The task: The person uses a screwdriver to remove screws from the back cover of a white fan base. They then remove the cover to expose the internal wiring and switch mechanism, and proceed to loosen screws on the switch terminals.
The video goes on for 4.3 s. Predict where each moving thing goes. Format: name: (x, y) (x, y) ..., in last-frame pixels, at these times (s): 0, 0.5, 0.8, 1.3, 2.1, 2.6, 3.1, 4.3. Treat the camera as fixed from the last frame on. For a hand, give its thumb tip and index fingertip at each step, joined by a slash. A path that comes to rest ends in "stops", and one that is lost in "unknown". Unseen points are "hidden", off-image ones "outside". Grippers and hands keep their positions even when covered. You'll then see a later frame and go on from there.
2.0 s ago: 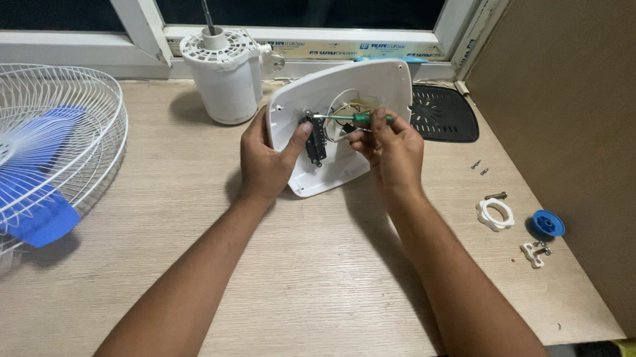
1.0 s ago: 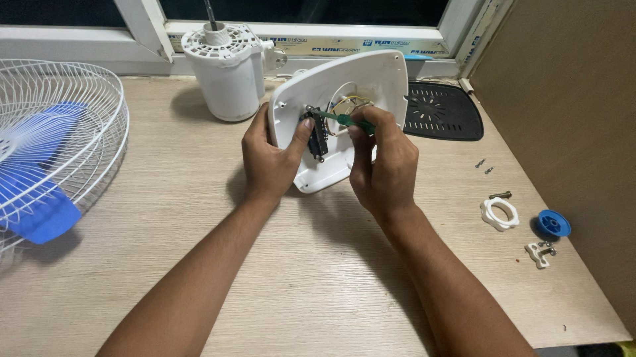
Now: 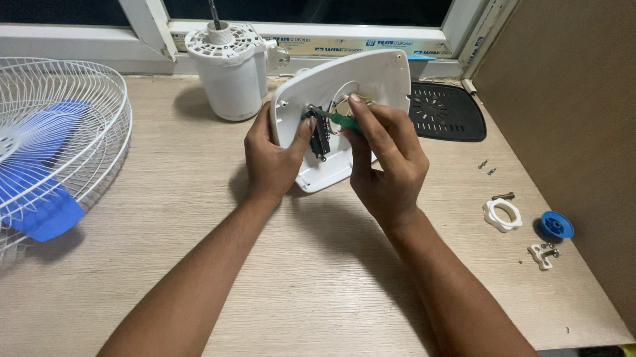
white fan base: (340, 117) (340, 116) (340, 116) (340, 117) (360, 121) (365, 121) stops
green-handled screwdriver: (342, 120) (331, 123) (336, 123) (332, 121) (362, 135) stops
left hand: (314, 121)/(297, 108) (311, 122)/(302, 113) (311, 120)/(302, 113) (310, 121)/(303, 113) (331, 149)/(325, 125) (341, 151)/(331, 127) (336, 148)/(329, 124) (344, 145)/(331, 125)
right hand: (346, 126)/(350, 101) (334, 132)/(329, 119) (331, 137)/(337, 115) (335, 135)/(332, 121) (341, 121)/(343, 116) (343, 123)/(347, 119) (345, 123)/(348, 121) (344, 122)/(352, 116)

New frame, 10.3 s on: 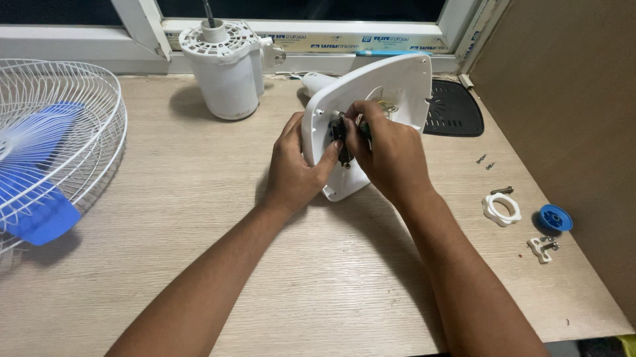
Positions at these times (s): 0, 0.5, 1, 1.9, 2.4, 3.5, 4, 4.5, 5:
green-handled screwdriver: (363, 129) (386, 126) (399, 124) (455, 124) (479, 146) (471, 149) (478, 148) (461, 110) (446, 119)
left hand: (337, 145)/(329, 123) (338, 147)/(328, 126) (339, 147)/(328, 124) (337, 147)/(327, 122) (338, 147)/(329, 124) (339, 147)/(328, 122) (340, 149)/(330, 123) (360, 176)/(332, 108) (325, 138)/(305, 96)
right hand: (347, 124)/(356, 112) (370, 106)/(370, 106) (377, 109)/(380, 97) (449, 138)/(448, 129) (464, 169)/(477, 159) (455, 169)/(466, 162) (462, 169)/(474, 162) (438, 105)/(451, 108) (440, 90)/(423, 103)

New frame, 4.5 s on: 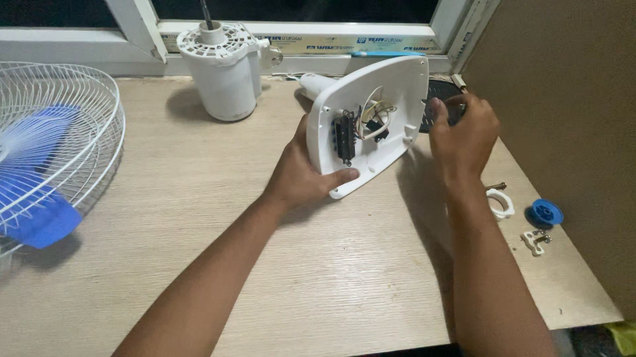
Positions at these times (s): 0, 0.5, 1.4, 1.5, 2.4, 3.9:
white fan base: (367, 121) (356, 110) (339, 100) (345, 100) (329, 101) (335, 103)
green-handled screwdriver: (457, 109) (443, 118) (358, 140) (357, 140) (347, 128) (335, 136)
left hand: (360, 176)/(331, 109) (325, 138)/(304, 97) (306, 111)/(278, 74) (314, 121)/(287, 77) (300, 109)/(292, 91) (303, 112)/(300, 103)
right hand: (435, 105)/(448, 107) (436, 90)/(420, 103) (342, 131)/(349, 133) (332, 137)/(346, 133) (326, 133)/(339, 118) (319, 134)/(329, 124)

